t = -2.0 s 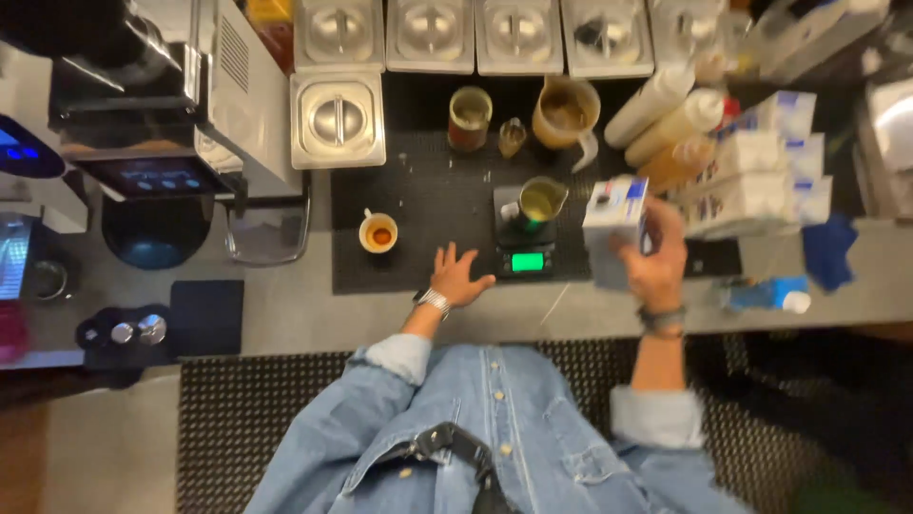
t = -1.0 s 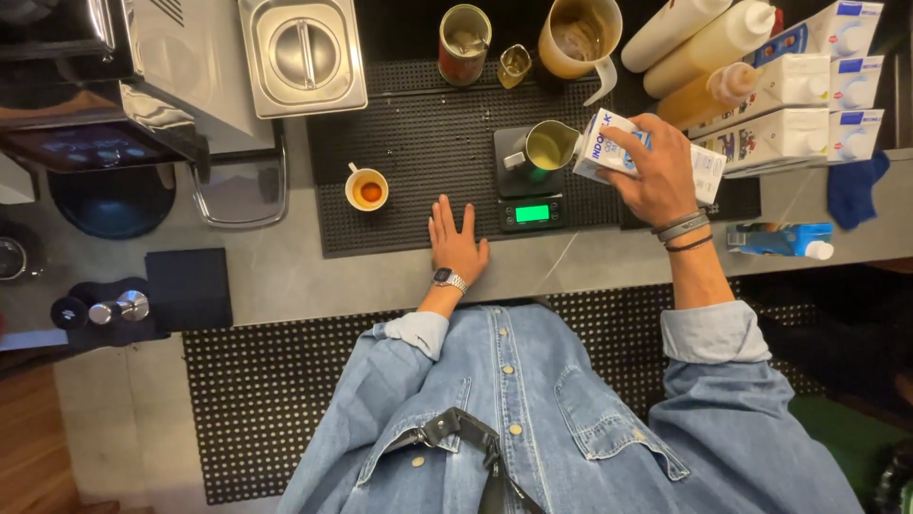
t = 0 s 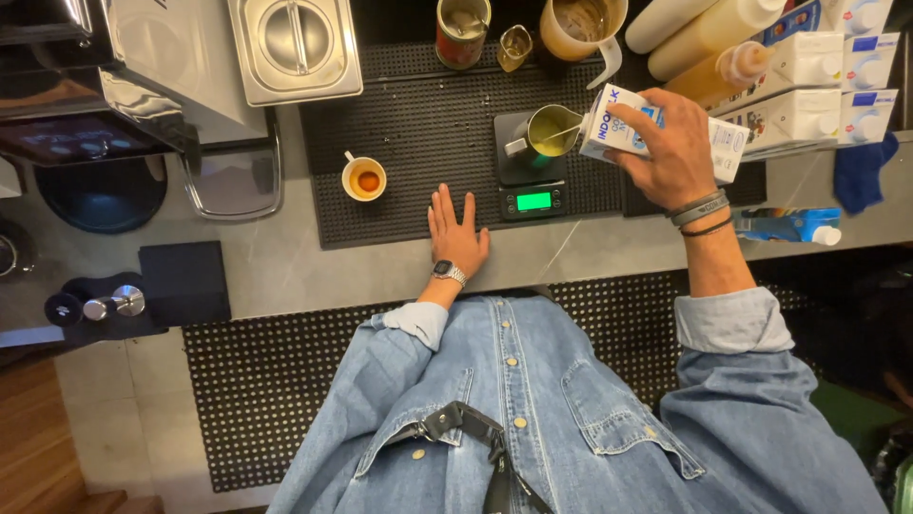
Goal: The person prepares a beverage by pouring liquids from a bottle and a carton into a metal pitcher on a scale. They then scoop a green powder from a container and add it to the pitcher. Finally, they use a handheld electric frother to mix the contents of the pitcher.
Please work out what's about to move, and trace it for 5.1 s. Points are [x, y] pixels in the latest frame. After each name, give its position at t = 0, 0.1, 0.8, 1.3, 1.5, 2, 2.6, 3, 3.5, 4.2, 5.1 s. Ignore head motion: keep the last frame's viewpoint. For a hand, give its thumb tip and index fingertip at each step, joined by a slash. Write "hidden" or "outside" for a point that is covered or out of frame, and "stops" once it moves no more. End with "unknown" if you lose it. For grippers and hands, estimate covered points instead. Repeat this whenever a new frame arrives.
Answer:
white and blue Indomilk carton: [663, 134] [667, 133] [663, 133] [664, 137] [665, 139] [661, 138] [661, 138] [660, 141] [661, 141] [660, 143] [646, 149]

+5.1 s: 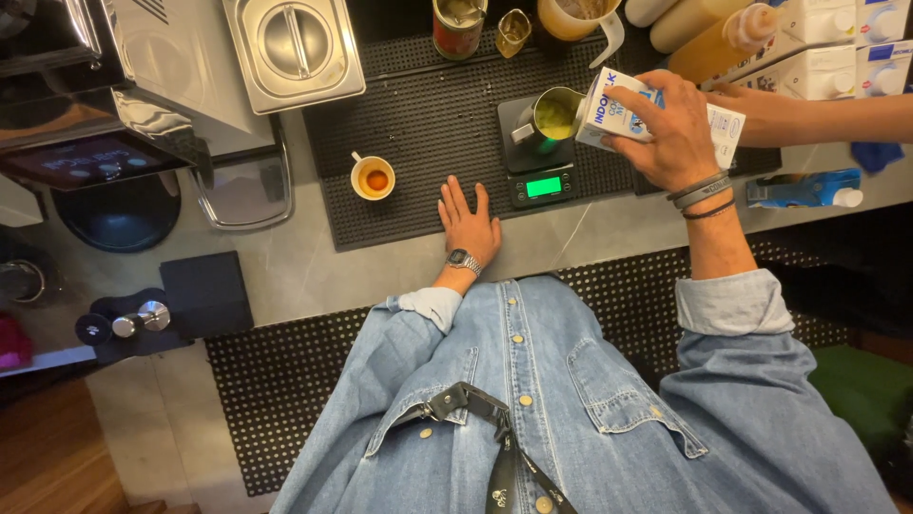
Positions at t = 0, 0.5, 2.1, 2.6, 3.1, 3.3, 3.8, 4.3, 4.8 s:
white and blue Indomilk carton: [659, 121] [662, 122] hidden [883, 127] [827, 139] stops
small metal pitcher with green mixture: [556, 116] [556, 116] [556, 116] [554, 116] [533, 120] [541, 124] [586, 210] outside outside
small blue carton with white cap: [805, 190] [805, 190] [805, 190] [805, 190] [812, 187] [816, 218] [690, 223] stops
dark blue cloth: [876, 156] [876, 156] [876, 156] [876, 156] [876, 156] [876, 156] [876, 156] [876, 156] [825, 142]
left hand: [496, 220]/[479, 184] [496, 219]/[480, 183] [562, 220]/[555, 205] [505, 142]/[496, 132] [491, 135]/[491, 146] [508, 149]/[504, 159] [528, 226]/[533, 246] [810, 260]/[798, 288] outside

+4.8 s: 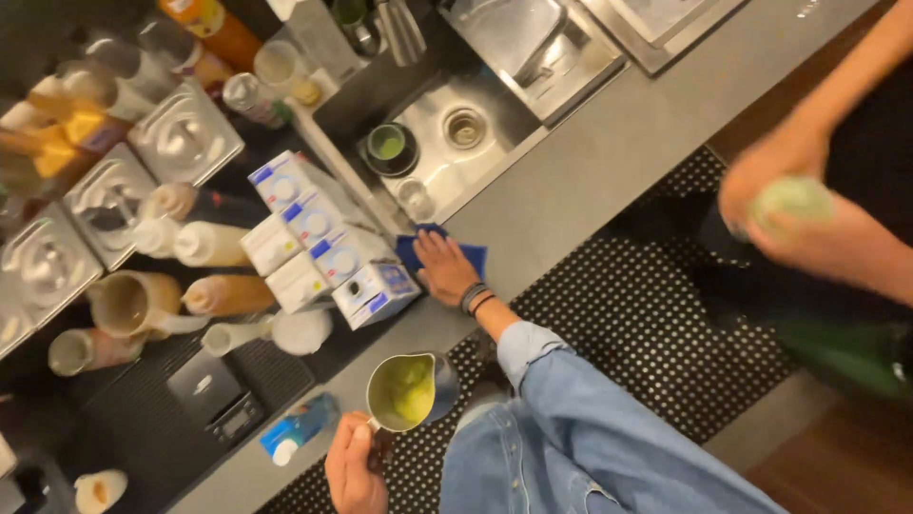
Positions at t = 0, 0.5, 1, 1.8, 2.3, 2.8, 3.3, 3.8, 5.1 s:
small metal pitcher with green mixture: [407, 391] [481, 249] [558, 176] [638, 162] [673, 125] [700, 80] [708, 71] [716, 68] [708, 71]
dark blue cloth: [442, 256] [516, 192] [490, 219] [517, 206] stops
left hand: [362, 432]/[376, 454] [437, 260]/[446, 289] [542, 183]/[560, 202] [647, 177]/[666, 183] [696, 137]/[717, 137] [720, 92]/[735, 104] [738, 79]/[748, 90] [755, 66]/[762, 81] [753, 72]/[759, 86]
right hand: [422, 272]/[415, 243] [498, 205]/[505, 168] [528, 245]/[534, 210] outside unknown

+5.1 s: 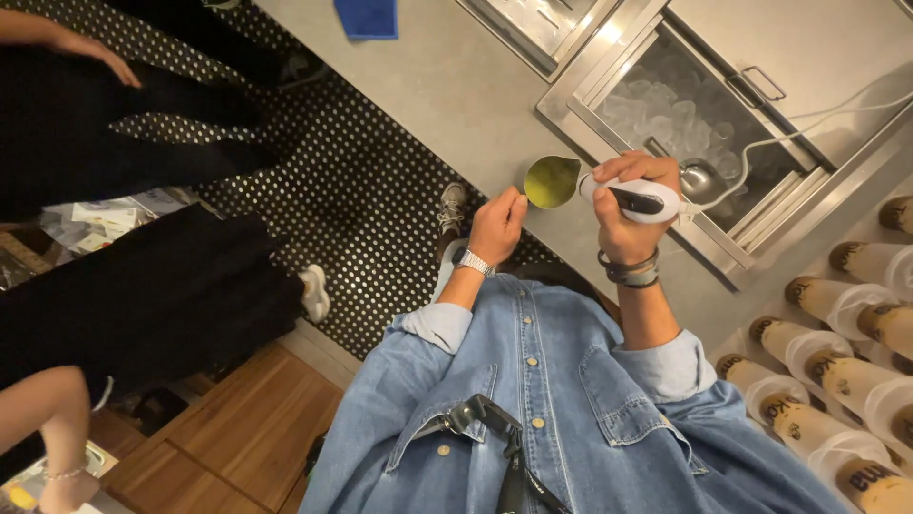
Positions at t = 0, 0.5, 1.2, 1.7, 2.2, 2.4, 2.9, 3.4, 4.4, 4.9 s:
white handheld electric frother: [632, 198] [637, 197] [647, 189] [637, 189] [641, 186] [633, 186] [637, 182] [645, 185] [637, 199] [632, 206]
left hand: [524, 198]/[517, 214] [523, 197]/[517, 214] [522, 197]/[516, 213] [524, 199]/[515, 214] [523, 196]/[518, 207] [525, 196]/[517, 201] [524, 198]/[515, 192] [524, 196]/[514, 187] [507, 197]/[509, 211] [512, 196]/[515, 207]
right hand: [593, 183]/[623, 182] [597, 180]/[627, 178] [619, 171]/[649, 170] [608, 170]/[638, 169] [609, 171]/[641, 168] [601, 168]/[632, 166] [610, 169]/[641, 168] [615, 170]/[646, 167] [606, 184]/[634, 183] [596, 191]/[626, 188]

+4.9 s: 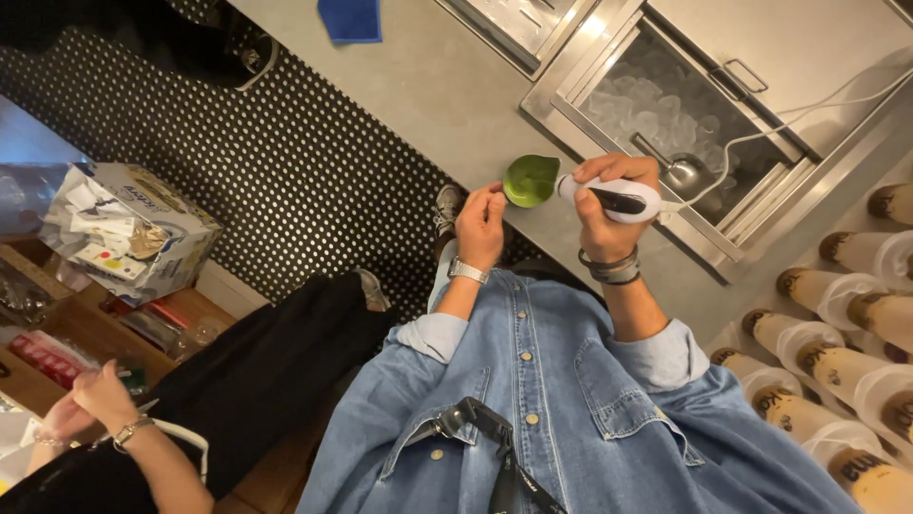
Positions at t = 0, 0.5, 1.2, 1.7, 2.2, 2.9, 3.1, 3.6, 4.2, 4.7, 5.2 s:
right hand: [576, 185]/[606, 181] [597, 180]/[626, 181] [590, 187]/[620, 186] [587, 191]/[617, 189] [591, 191]/[622, 192] [593, 189]/[622, 190] stops

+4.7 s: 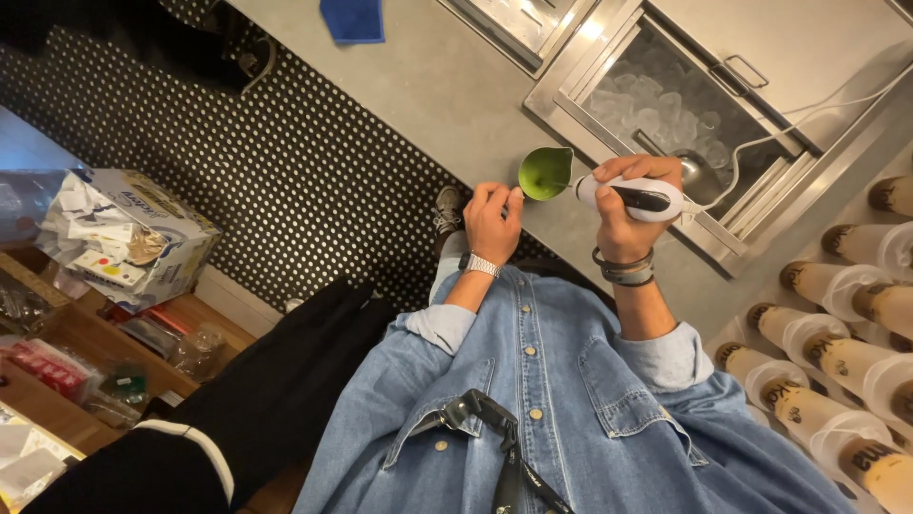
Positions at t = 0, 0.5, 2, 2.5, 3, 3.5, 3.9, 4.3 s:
white handheld electric frother: [632, 196] [634, 194] [632, 182] [637, 170] [638, 170] [643, 173] stops
right hand: [598, 179]/[628, 180] [600, 177]/[629, 177] [630, 183]/[634, 160] [625, 157]/[642, 145] [628, 154]/[643, 146] [637, 154]/[652, 149] stops

